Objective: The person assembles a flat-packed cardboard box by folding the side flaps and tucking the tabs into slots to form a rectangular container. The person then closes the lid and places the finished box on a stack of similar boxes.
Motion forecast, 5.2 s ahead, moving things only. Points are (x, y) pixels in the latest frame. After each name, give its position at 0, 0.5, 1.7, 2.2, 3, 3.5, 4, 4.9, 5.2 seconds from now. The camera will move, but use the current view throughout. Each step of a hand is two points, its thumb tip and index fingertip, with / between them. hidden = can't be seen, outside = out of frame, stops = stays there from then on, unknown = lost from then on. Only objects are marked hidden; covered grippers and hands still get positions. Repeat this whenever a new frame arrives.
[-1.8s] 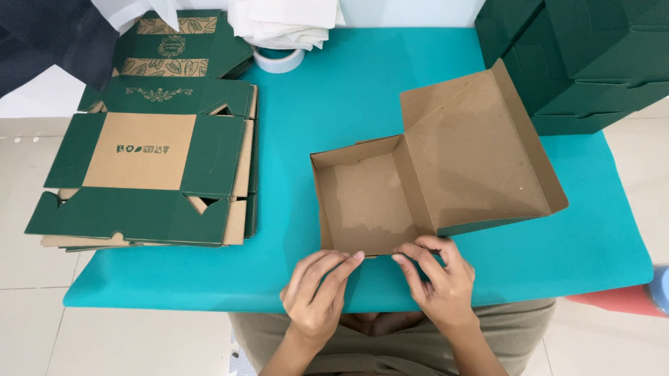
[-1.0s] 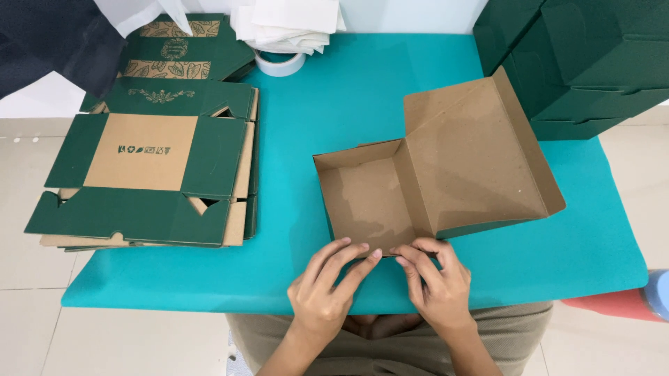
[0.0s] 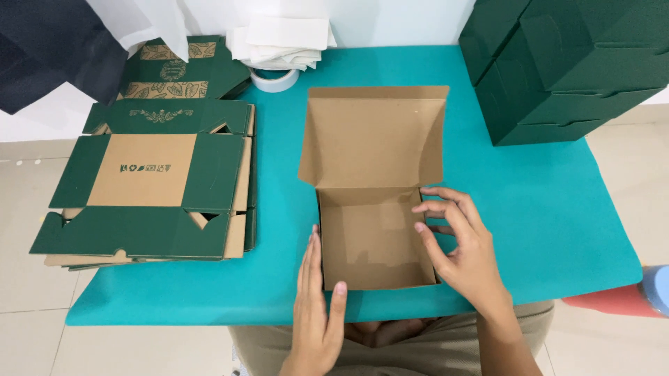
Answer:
green cardboard box with leaf pattern: (374, 204) (369, 202) (376, 216) (379, 232) (377, 235) (377, 239) stops
left hand: (340, 281)/(316, 235) (285, 179)/(282, 145) (297, 196)/(304, 178) (291, 245)/(311, 219) (308, 265)/(308, 226) (304, 270)/(309, 228) (304, 268)/(309, 230) (328, 287)/(319, 237) (322, 284)/(316, 236)
right hand: (421, 225)/(415, 214) (450, 146)/(482, 92) (402, 179)/(462, 146) (470, 239)/(434, 223) (450, 254)/(429, 232) (447, 266)/(427, 240) (446, 276)/(425, 242) (421, 289)/(412, 252) (421, 286)/(413, 251)

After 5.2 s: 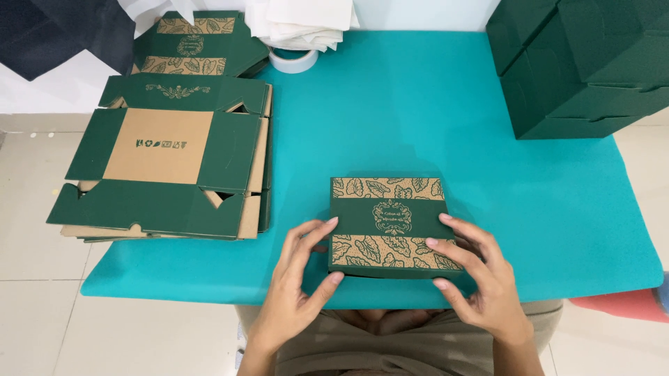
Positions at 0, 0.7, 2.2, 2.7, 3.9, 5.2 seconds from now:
left hand: (339, 272)/(335, 222) (324, 260)/(336, 222) (336, 272)/(348, 242) (337, 271)/(347, 240) (326, 267)/(341, 254) (348, 278)/(346, 256)
right hand: (440, 279)/(432, 243) (439, 280)/(432, 244) (450, 273)/(427, 244) (448, 271)/(427, 244) (448, 271)/(437, 265) (448, 280)/(442, 273)

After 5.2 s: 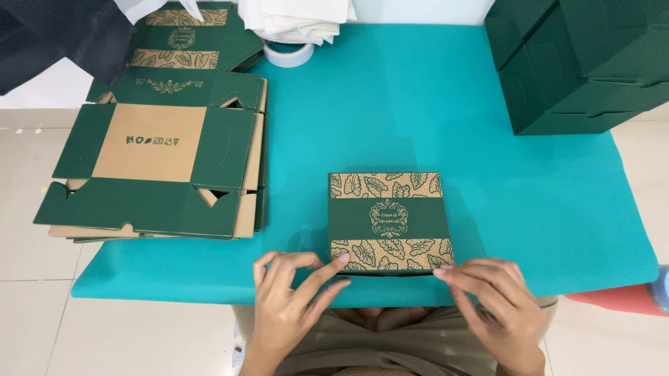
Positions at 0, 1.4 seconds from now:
left hand: (345, 277)/(343, 256) (379, 210)/(355, 164)
right hand: (446, 279)/(441, 272) (404, 217)/(423, 171)

